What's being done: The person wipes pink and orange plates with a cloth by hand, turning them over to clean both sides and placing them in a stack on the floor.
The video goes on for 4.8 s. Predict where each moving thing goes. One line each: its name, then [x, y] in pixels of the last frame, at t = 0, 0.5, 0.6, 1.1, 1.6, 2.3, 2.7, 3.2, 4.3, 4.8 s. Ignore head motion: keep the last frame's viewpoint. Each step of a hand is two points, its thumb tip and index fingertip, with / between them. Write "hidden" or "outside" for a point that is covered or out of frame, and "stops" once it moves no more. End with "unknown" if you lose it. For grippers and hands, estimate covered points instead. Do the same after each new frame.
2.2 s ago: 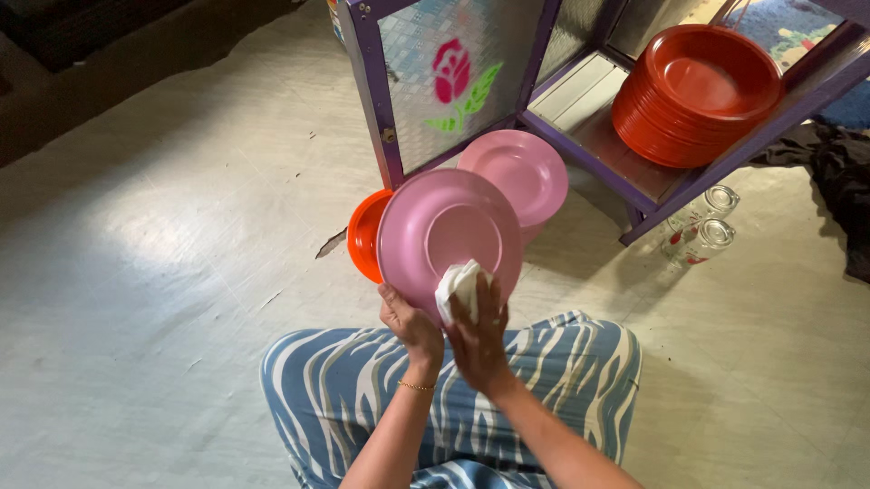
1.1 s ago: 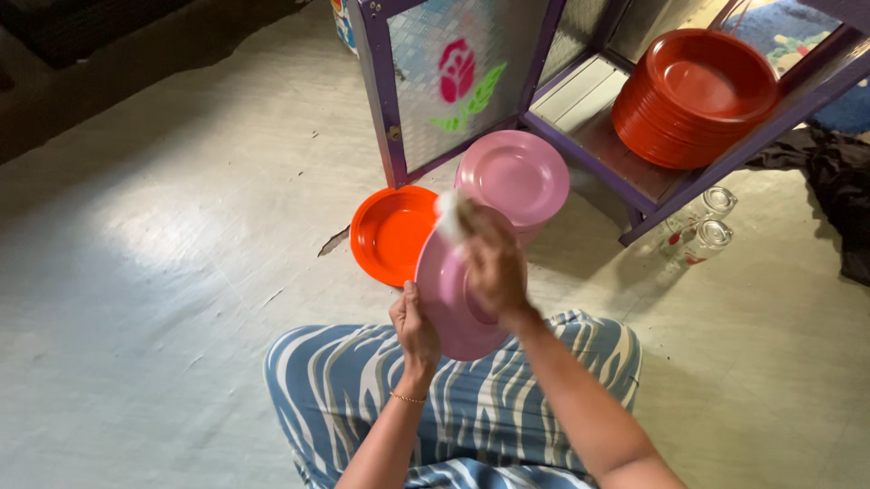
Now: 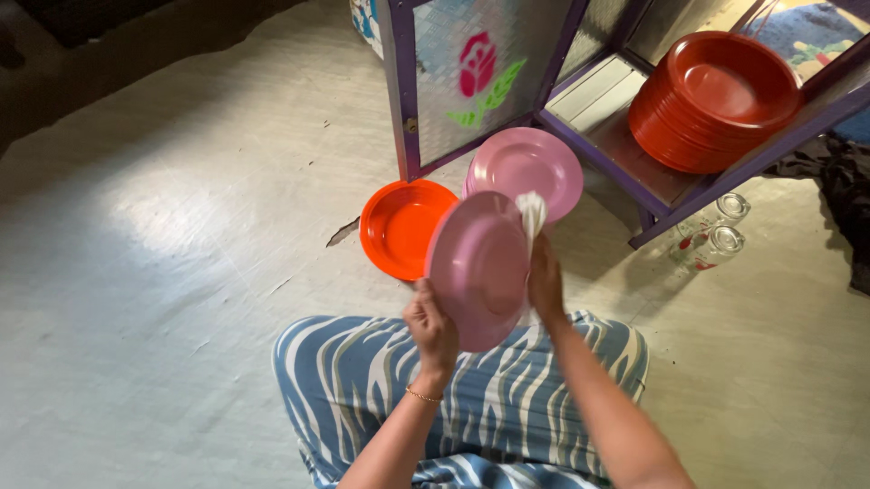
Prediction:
pink plastic plate: [477, 270] [481, 277] [476, 285] [469, 261] [523, 237] [524, 171] stops
orange plastic plate: [406, 230] [406, 230] [406, 230] [406, 230] [406, 230] [406, 230] [420, 223] [415, 230] [466, 270] [511, 312]
white wiping cloth: [530, 216] [444, 240] [477, 201] [457, 293] [480, 254] [529, 250] [515, 263] [511, 271] [509, 272] [450, 268]
left hand: [429, 282]/[442, 314] [419, 280]/[439, 306] [430, 284]/[441, 316] [401, 289]/[433, 304] [504, 283]/[497, 287] [485, 227]/[488, 199] [391, 257]/[362, 250] [377, 263]/[355, 267] [450, 333]/[452, 305] [474, 374]/[482, 331]
right hand: [540, 241]/[532, 223] [467, 278]/[450, 247] [493, 234]/[481, 206] [454, 338]/[447, 308] [518, 256]/[501, 254] [547, 240]/[531, 234] [524, 256]/[510, 253] [526, 262]/[511, 263] [537, 280]/[503, 262] [454, 296]/[441, 274]

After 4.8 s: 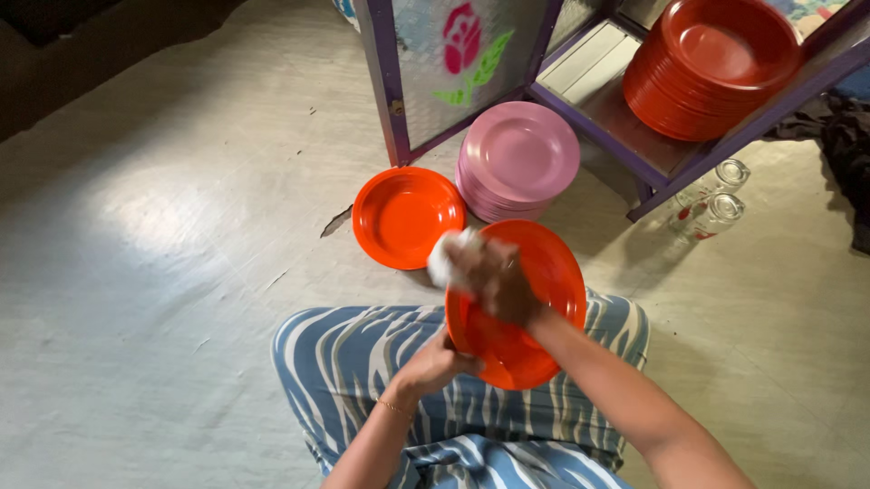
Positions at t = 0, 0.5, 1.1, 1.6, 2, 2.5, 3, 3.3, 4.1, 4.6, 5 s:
orange plastic plate: [517, 304] [433, 256] [448, 257] [518, 289] [471, 254] [503, 269] [468, 261] [520, 287] [462, 257] [446, 259] [509, 278]
white wiping cloth: [451, 258] [488, 344] [462, 302] [442, 264] [512, 319] [477, 209] [529, 223] [425, 286] [528, 254] [476, 294] [422, 320]
left hand: [479, 364]/[486, 320] [449, 323]/[432, 292] [436, 335]/[435, 302] [477, 357]/[486, 318] [467, 335]/[462, 312] [488, 348]/[487, 319] [452, 334]/[453, 307] [477, 357]/[487, 341] [469, 328]/[463, 306] [432, 335]/[431, 302] [468, 357]/[477, 332]
right hand: [457, 286]/[443, 264] [510, 334]/[501, 325] [516, 309]/[471, 321] [461, 301]/[430, 285] [519, 281]/[543, 246] [465, 260]/[469, 218] [536, 260]/[508, 245] [444, 330]/[423, 309] [530, 260]/[529, 247] [522, 311]/[489, 314] [446, 351]/[427, 337]

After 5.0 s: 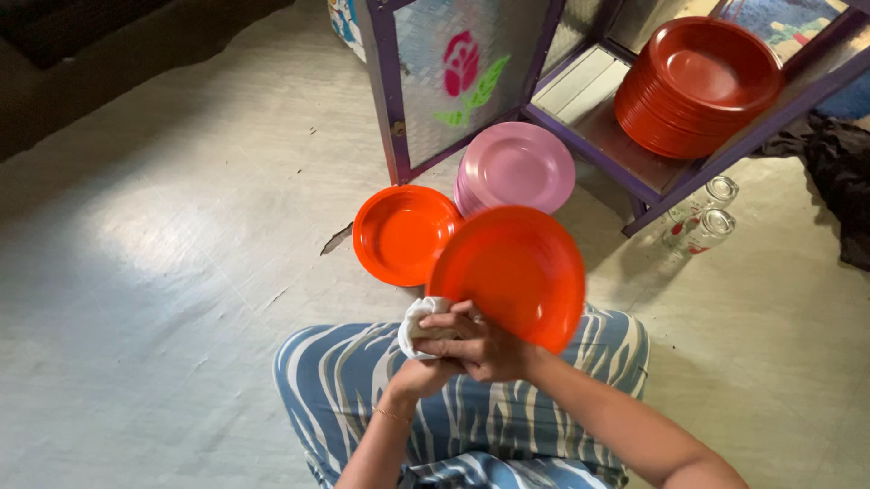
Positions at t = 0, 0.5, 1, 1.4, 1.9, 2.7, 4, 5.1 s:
orange plastic plate: [507, 284] [460, 270] [499, 278] [459, 271] [511, 297] [496, 281] [456, 264] [497, 317]
white wiping cloth: [423, 327] [518, 272] [465, 229] [512, 249] [465, 236] [470, 223] [510, 292] [573, 207]
left hand: [467, 365]/[476, 339] [464, 348]/[459, 322] [480, 354]/[480, 322] [442, 348]/[441, 318] [478, 370]/[484, 331] [480, 356]/[480, 328] [456, 340]/[445, 307] [434, 278]/[457, 286]
right hand: [447, 358]/[429, 344] [510, 294]/[528, 264] [474, 276]/[458, 252] [527, 284]/[496, 271] [478, 265]/[466, 231] [476, 262]/[459, 235] [512, 322]/[511, 303] [562, 233]/[566, 212]

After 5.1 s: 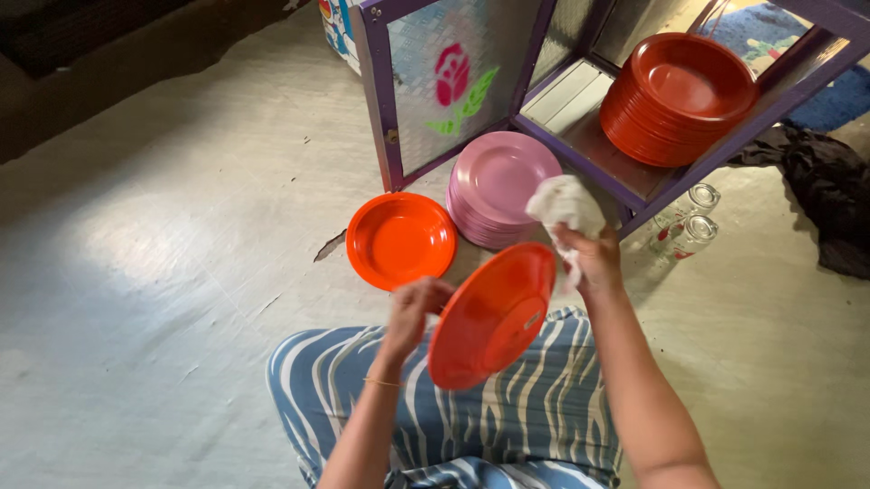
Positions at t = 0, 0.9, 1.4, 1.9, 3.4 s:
orange plastic plate: [492, 315] [473, 290] [430, 238] [471, 252] [427, 257]
white wiping cloth: [564, 208] [428, 245] [464, 310] [414, 232] [455, 286]
left hand: [431, 277]/[453, 285] [446, 306]/[456, 295] [406, 279]/[422, 281] [417, 280]/[447, 280] [383, 281]/[404, 297]
right hand: [554, 233]/[557, 212] [463, 278]/[438, 258] [459, 342]/[459, 337] [432, 282]/[424, 248] [464, 327]/[452, 321]

